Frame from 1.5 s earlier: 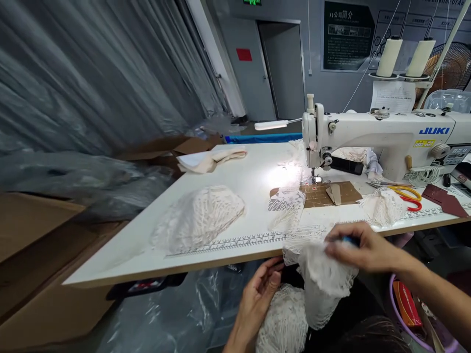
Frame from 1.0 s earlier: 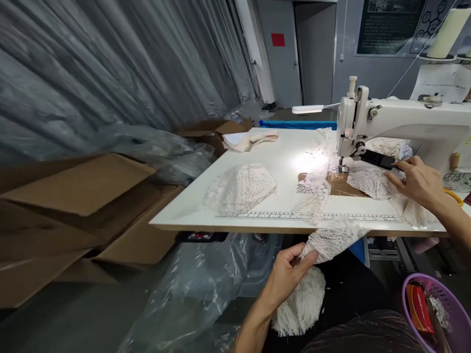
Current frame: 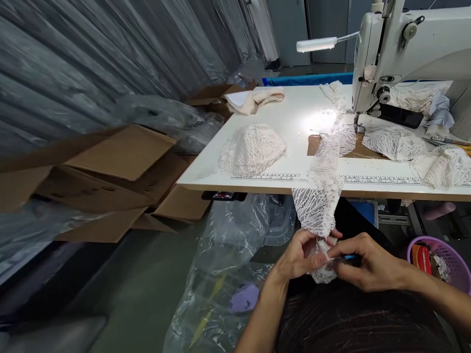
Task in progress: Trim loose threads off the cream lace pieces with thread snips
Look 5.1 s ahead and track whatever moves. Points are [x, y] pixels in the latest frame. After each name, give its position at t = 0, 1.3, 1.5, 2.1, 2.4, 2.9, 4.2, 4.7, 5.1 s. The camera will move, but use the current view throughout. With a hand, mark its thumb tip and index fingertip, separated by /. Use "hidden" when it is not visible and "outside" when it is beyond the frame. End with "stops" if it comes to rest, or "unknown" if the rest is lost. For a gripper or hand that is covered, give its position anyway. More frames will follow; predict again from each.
blue thread snips: [344, 258] [326, 247] [326, 246] [344, 210] [344, 212] [344, 217] [376, 217] [348, 227] [334, 226]
cream lace piece: [322, 263] [312, 270] [314, 269] [318, 255] [315, 249] stops
cream lace piece: [316, 206] [316, 206] [316, 206] [316, 206] [316, 206] [323, 215] [346, 229] [329, 259] [324, 258]
left hand: [325, 256]/[328, 247] [322, 251]/[323, 251] [324, 249]/[323, 251] [324, 241]/[322, 246] [317, 229]/[318, 233] [324, 218]/[324, 216] [330, 217]/[331, 205] [337, 238]/[333, 239] [332, 236]/[331, 238]
right hand: [335, 268]/[323, 274] [322, 241]/[329, 258] [324, 241]/[331, 257] [333, 211]/[332, 208] [325, 214]/[333, 217] [328, 217]/[334, 224] [354, 218]/[354, 220] [347, 232]/[345, 244] [333, 224]/[339, 238]

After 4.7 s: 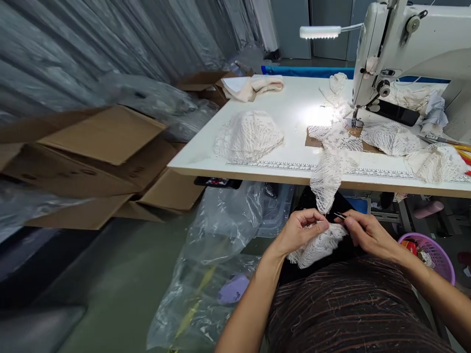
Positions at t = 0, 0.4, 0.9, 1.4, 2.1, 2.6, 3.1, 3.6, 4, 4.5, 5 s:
blue thread snips: [341, 217] [328, 216] [325, 220] [358, 212] [331, 227] [330, 233] [330, 227] [329, 227] [326, 224] [329, 222] [330, 219]
cream lace piece: [322, 243] [317, 243] [317, 244] [350, 233] [319, 242] [318, 242] [314, 238] [308, 241] [307, 240] [308, 238] [311, 235]
left hand: [330, 226]/[327, 228] [326, 224]/[325, 227] [327, 224]/[323, 230] [308, 226]/[307, 217] [319, 235]/[316, 214] [318, 237]/[307, 240] [314, 232]/[306, 219] [308, 231]/[302, 216] [306, 228]/[303, 213] [307, 227]/[301, 227] [308, 221]/[297, 211]
right hand: [340, 220]/[338, 233] [327, 213]/[332, 228] [326, 217]/[332, 231] [344, 217]/[348, 224] [315, 229]/[312, 235] [317, 240]/[307, 244] [320, 231]/[310, 230] [314, 232]/[316, 238] [311, 228]/[316, 234] [313, 226]/[316, 234] [314, 224]/[320, 231]

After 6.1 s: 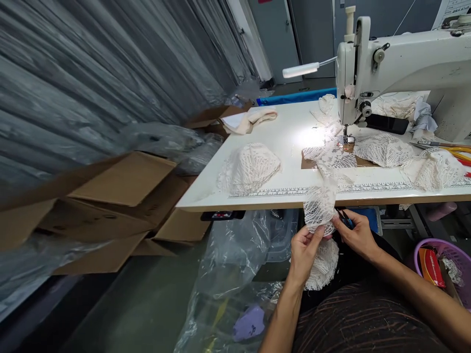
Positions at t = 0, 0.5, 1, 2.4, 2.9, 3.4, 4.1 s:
blue thread snips: [346, 220] [344, 279] [336, 243] [334, 247] [348, 240] [349, 247] [331, 237]
cream lace piece: [320, 210] [323, 274] [322, 264] [317, 265] stops
cream lace piece: [336, 167] [336, 167] [336, 167] [329, 204] [287, 293] [335, 273] [333, 265]
left hand: [323, 226]/[325, 226] [309, 243]/[326, 239] [328, 249]/[322, 238] [323, 215]/[325, 220] [307, 281]/[311, 292] [326, 246]/[325, 241] [330, 244]/[330, 244]
right hand: [330, 218]/[330, 227] [328, 282]/[323, 290] [333, 241]/[341, 259] [336, 241]/[339, 260] [344, 244]/[344, 261] [336, 252]/[335, 260] [331, 233]/[341, 247]

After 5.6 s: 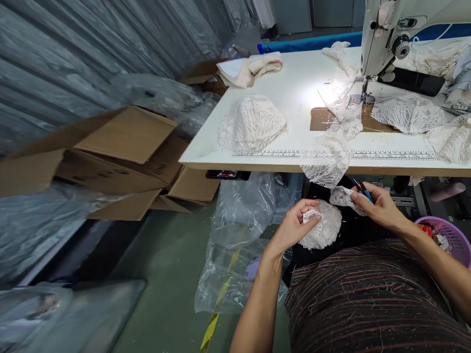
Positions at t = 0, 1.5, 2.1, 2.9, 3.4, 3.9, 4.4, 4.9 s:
blue thread snips: [363, 190] [353, 219] [357, 213] [355, 216] [353, 225] [354, 226] [355, 221] [349, 207]
cream lace piece: [344, 199] [335, 225] [335, 224] [336, 224] [332, 226] [328, 228] [326, 229] [331, 227]
left hand: [324, 218]/[321, 206] [331, 216]/[327, 215] [331, 221]/[325, 219] [327, 222]/[325, 221] [334, 234]/[335, 237] [335, 233]/[333, 231] [328, 225]/[322, 227] [325, 217]/[314, 202]
right hand: [346, 195]/[350, 199] [335, 224]/[337, 224] [338, 217]/[341, 222] [338, 221]/[333, 223] [348, 228]/[337, 227] [345, 232]/[341, 234] [336, 225]/[340, 228] [328, 216]/[339, 215]

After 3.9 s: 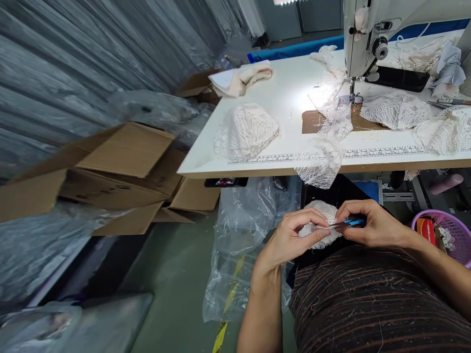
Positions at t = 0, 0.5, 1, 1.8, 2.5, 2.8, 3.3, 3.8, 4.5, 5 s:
blue thread snips: [350, 223] [350, 217] [344, 204] [347, 217] [343, 212] [338, 215] [356, 196] [350, 187] [351, 223] [332, 208]
cream lace piece: [321, 226] [318, 227] [324, 224] [319, 223] [313, 225] [313, 237] [320, 228] [320, 228] hidden hidden
cream lace piece: [319, 165] [319, 165] [319, 165] [319, 165] [319, 165] [319, 165] [319, 165] [319, 185] [324, 235] [320, 232]
left hand: [331, 231]/[329, 229] [323, 223]/[318, 226] [321, 216]/[310, 202] [317, 210]/[318, 215] [316, 212]/[306, 200] [316, 215]/[309, 202] [318, 187]/[315, 182] [309, 200]/[308, 198] [326, 226]/[325, 226] [323, 221]/[326, 224]
right hand: [341, 230]/[337, 231] [331, 223]/[336, 226] [323, 214]/[335, 213] [343, 212]/[328, 218] [329, 214]/[327, 217] [328, 217]/[330, 223] [340, 190]/[337, 195] [329, 184]/[337, 199] [335, 225]/[336, 233] [327, 204]/[330, 222]

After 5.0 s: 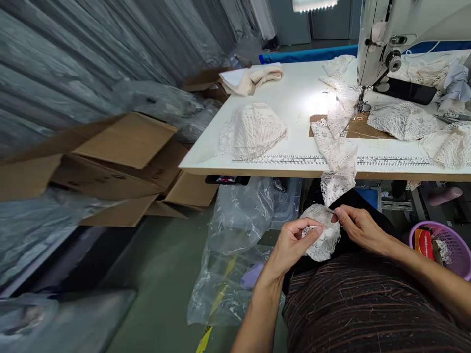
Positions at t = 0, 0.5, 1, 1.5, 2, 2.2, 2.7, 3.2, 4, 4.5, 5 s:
blue thread snips: [335, 214] [329, 224] [350, 212] [355, 236] [361, 233] [344, 216] [335, 212] [348, 214] [353, 204] [352, 213] [353, 227]
cream lace piece: [338, 176] [338, 176] [338, 176] [323, 235] [332, 239] [329, 237] [326, 235] [328, 232] [342, 213] [338, 219] [340, 241]
left hand: [325, 227]/[327, 230] [329, 229]/[328, 233] [329, 197]/[325, 192] [322, 228]/[325, 226] [341, 223]/[338, 227] [337, 220]/[338, 220] [333, 214]/[334, 218] [323, 206]/[329, 205] [320, 233]/[318, 215] [333, 241]/[330, 229] [336, 239]/[333, 242]
right hand: [331, 210]/[332, 228] [325, 223]/[332, 238] [340, 211]/[337, 218] [345, 236]/[339, 237] [347, 233]/[341, 236] [346, 210]/[347, 230] [335, 209]/[337, 223] [333, 220]/[338, 224] [341, 205]/[342, 206] [340, 215]/[335, 207] [335, 231]/[333, 232]

